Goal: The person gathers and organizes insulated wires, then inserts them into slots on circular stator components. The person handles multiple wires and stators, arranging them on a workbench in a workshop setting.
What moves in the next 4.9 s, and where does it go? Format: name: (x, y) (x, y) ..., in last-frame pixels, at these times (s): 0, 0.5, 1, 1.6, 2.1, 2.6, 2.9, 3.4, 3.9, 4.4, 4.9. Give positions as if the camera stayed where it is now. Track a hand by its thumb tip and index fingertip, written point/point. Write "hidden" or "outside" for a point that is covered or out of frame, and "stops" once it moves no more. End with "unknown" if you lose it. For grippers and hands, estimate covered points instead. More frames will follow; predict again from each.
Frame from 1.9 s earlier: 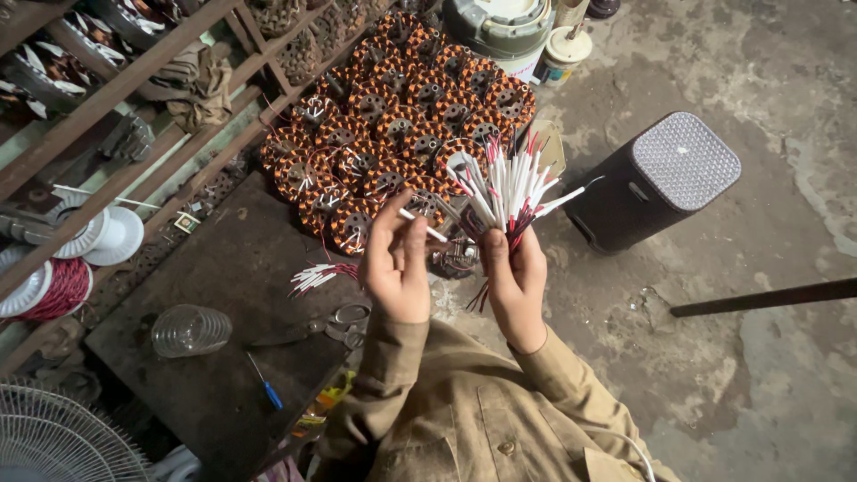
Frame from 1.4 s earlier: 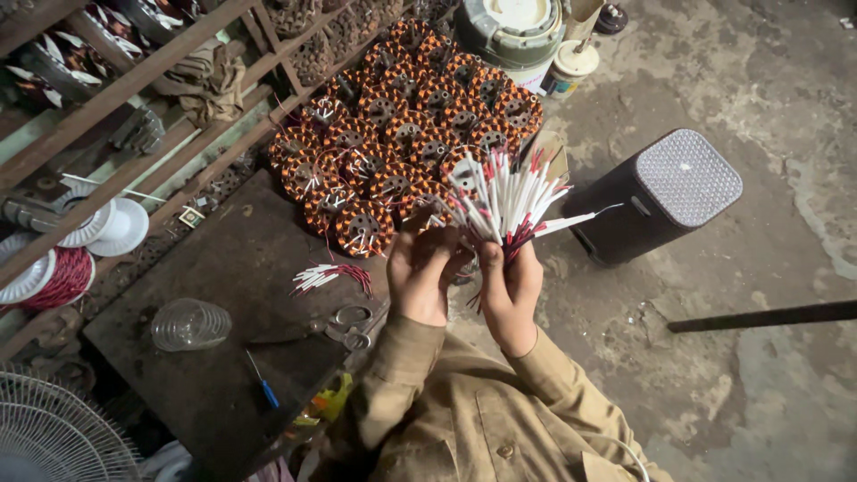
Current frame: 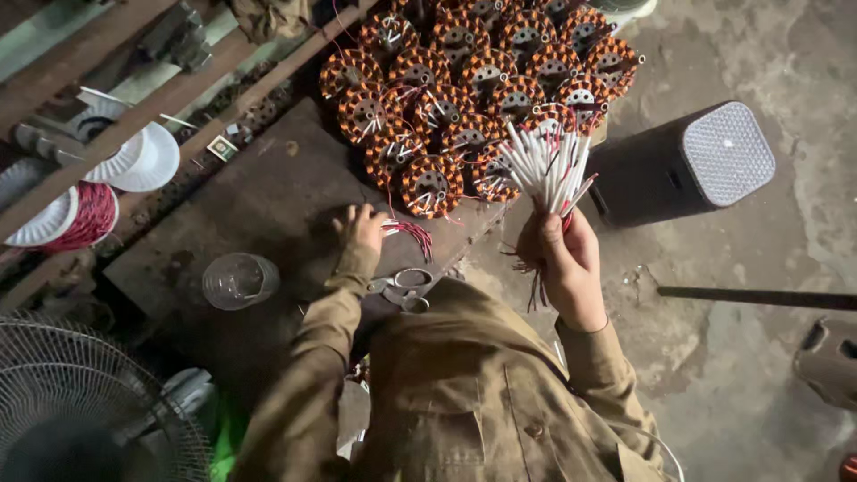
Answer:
large bundle of white-sleeved red wires: (549, 185) (542, 166) (513, 159) (460, 164) (468, 161) (495, 147) (481, 156) (542, 129) (550, 131) (544, 127) (538, 128)
small bunch of white-sleeved red wires: (404, 233) (387, 230) (378, 231) (378, 228) (378, 228) (378, 228) (378, 228) (378, 228) (378, 228) (383, 223) (365, 232)
left hand: (385, 229)/(387, 213) (401, 206)/(405, 226) (384, 218)/(379, 218) (399, 215)/(399, 207) (443, 205)/(440, 188) (480, 189)/(489, 175) (475, 198)/(475, 176) (348, 218)/(352, 198) (353, 219)/(355, 217) (360, 215)/(359, 207) (335, 238)/(329, 219)
right hand: (552, 219)/(532, 215) (547, 194)/(530, 200) (521, 187)/(510, 196) (457, 196)/(451, 188) (459, 195)/(459, 185) (495, 180)/(484, 167) (492, 182)/(485, 195) (546, 158)/(535, 178) (553, 157)/(542, 173) (549, 151)/(540, 172) (542, 153)/(534, 175)

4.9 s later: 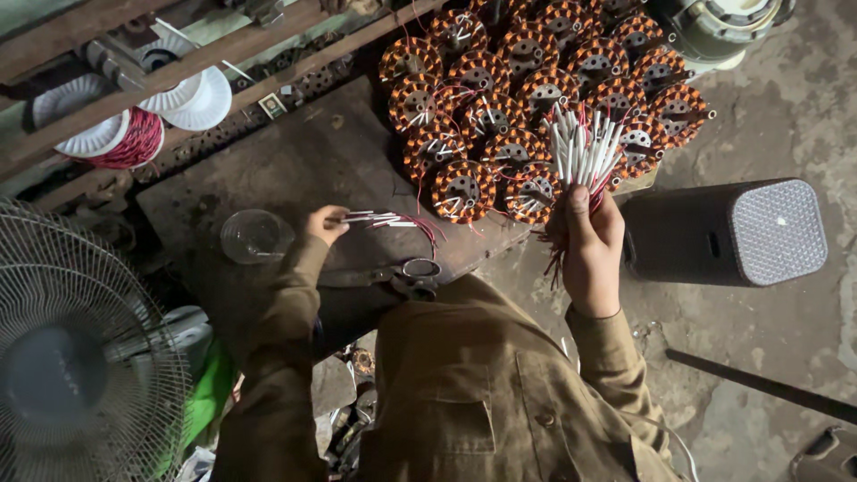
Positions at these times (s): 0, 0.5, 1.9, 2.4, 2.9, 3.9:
large bundle of white-sleeved red wires: (584, 161) (585, 163) (593, 163) (507, 154) (576, 159) (574, 172)
small bunch of white-sleeved red wires: (387, 220) (391, 222) (406, 216) (386, 227) stops
left hand: (358, 218)/(356, 198) (352, 220)/(356, 209) (395, 196)/(401, 192) (477, 222)/(487, 201) (428, 205)/(442, 195) (491, 197)/(492, 197)
right hand: (582, 187)/(568, 207) (585, 187)/(572, 208) (593, 189)/(576, 207) (506, 187)/(493, 182) (561, 195)/(545, 197) (550, 210)/(549, 201)

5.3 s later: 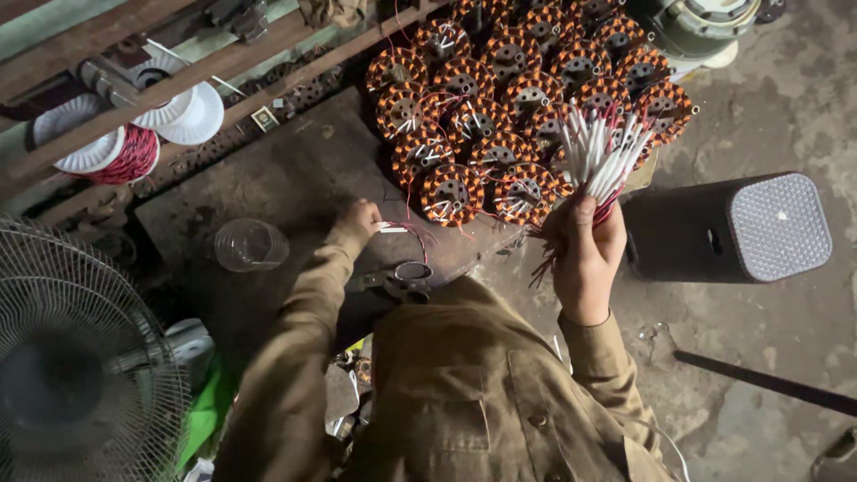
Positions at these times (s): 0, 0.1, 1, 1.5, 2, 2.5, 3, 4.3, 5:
large bundle of white-sleeved red wires: (597, 167) (604, 168) (498, 148) (450, 172) (495, 169) (489, 167) (568, 163) (537, 161) (520, 157)
left hand: (388, 221)/(385, 215) (388, 216)/(385, 210) (387, 221)/(391, 209) (409, 220)/(397, 166) (443, 214)/(441, 197) (461, 204)/(462, 188) (371, 231)/(370, 222) (432, 189)/(430, 180) (398, 228)/(395, 209)
right hand: (589, 202)/(572, 207) (596, 200)/(579, 210) (487, 189)/(480, 177) (456, 204)/(449, 213) (482, 210)/(479, 195) (497, 201)/(481, 200) (571, 196)/(554, 214) (534, 196)/(521, 200) (529, 188)/(512, 191)

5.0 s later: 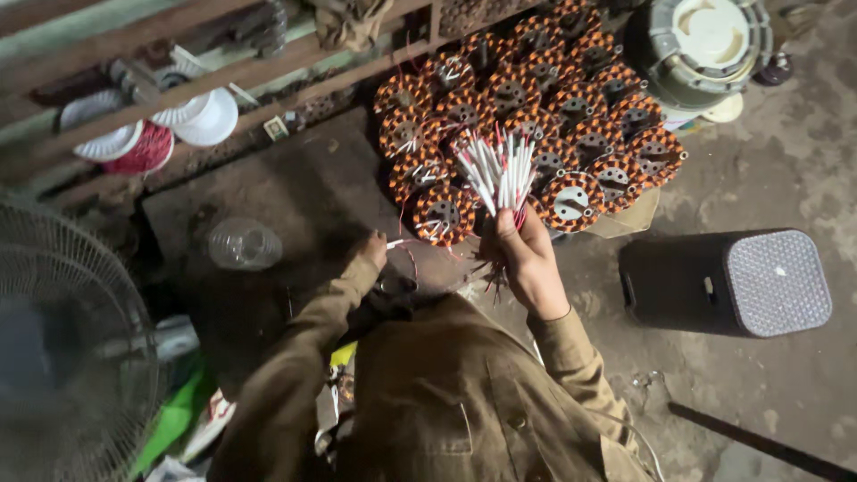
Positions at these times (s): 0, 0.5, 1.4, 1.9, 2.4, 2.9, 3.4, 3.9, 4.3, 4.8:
large bundle of white-sleeved red wires: (501, 181) (484, 188) (351, 222) (211, 273) (211, 217) (182, 211) (167, 192) (230, 198) (298, 183) (305, 201)
metal scissors: (391, 291) (391, 291) (391, 291) (391, 291) (391, 291) (391, 291) (391, 291) (391, 291) (391, 291) (374, 294)
left hand: (391, 244)/(390, 226) (384, 237)/(388, 230) (373, 282)/(353, 240) (275, 296)/(245, 233) (261, 243)/(255, 217) (240, 216)/(218, 200) (216, 191)/(213, 184) (261, 197)/(261, 190) (321, 176)/(314, 175) (328, 200)/(281, 187)
right hand: (507, 210)/(492, 212) (481, 220)/(471, 213) (373, 245)/(359, 232) (295, 285)/(275, 276) (302, 274)/(287, 257) (277, 265)/(232, 223) (260, 272)/(234, 199) (271, 254)/(266, 238) (336, 248)/(353, 208) (384, 317)/(387, 275)

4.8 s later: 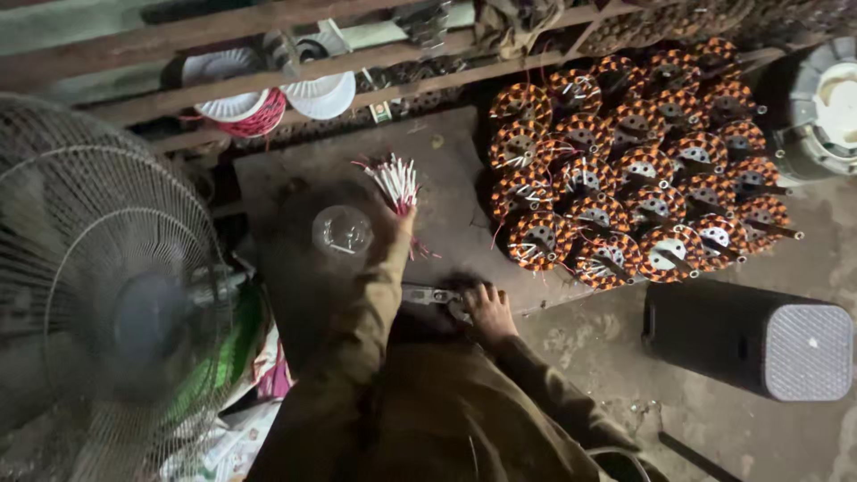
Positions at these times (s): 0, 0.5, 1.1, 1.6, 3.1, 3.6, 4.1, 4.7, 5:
metal scissors: (446, 299) (432, 296) (388, 301) (391, 310) stops
blue-handled screwdriver: (369, 308) (369, 308) (317, 296) (309, 281) (311, 296) stops
empty white plastic spool: (319, 88) (319, 88) (319, 88) (319, 88) (319, 88) (317, 83) (324, 100) (447, 234) (477, 274)
left hand: (418, 194)/(374, 172) (388, 325)/(367, 295) (322, 293)/(315, 283) (319, 285)/(304, 272) (421, 213)/(411, 206) (337, 72)/(283, 78) (318, 95)/(281, 106) (436, 261)/(427, 243) (464, 287)/(455, 268)
right hand: (451, 323)/(461, 282) (439, 325)/(430, 283) (393, 311)/(386, 275) (427, 326)/(439, 292) outside unknown

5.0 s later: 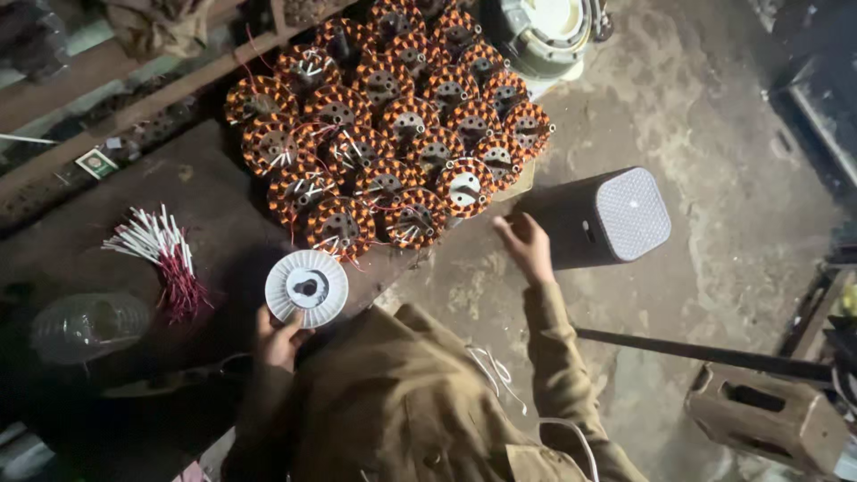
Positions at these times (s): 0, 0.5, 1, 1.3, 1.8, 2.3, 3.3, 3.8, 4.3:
empty white plastic spool: (307, 288) (291, 295) stops
copper-wound circular stator: (463, 187) (459, 184) (483, 224) (484, 244) (527, 285) (509, 276) (312, 303) stops
left hand: (301, 307)/(285, 292) (281, 344)/(254, 342) (278, 332)/(257, 339) (403, 295)/(376, 268) (428, 208)/(422, 210) (408, 247)/(392, 239) (284, 323)/(280, 313) (136, 369)/(106, 375) (117, 388)/(100, 380)
right hand: (494, 216)/(501, 213) (453, 186)/(469, 197) (487, 209)/(493, 213) (497, 222)/(504, 240) (544, 268)/(541, 278) (520, 261)/(525, 272) (301, 295)/(331, 297) (317, 321)/(339, 305) (353, 297)/(371, 284)

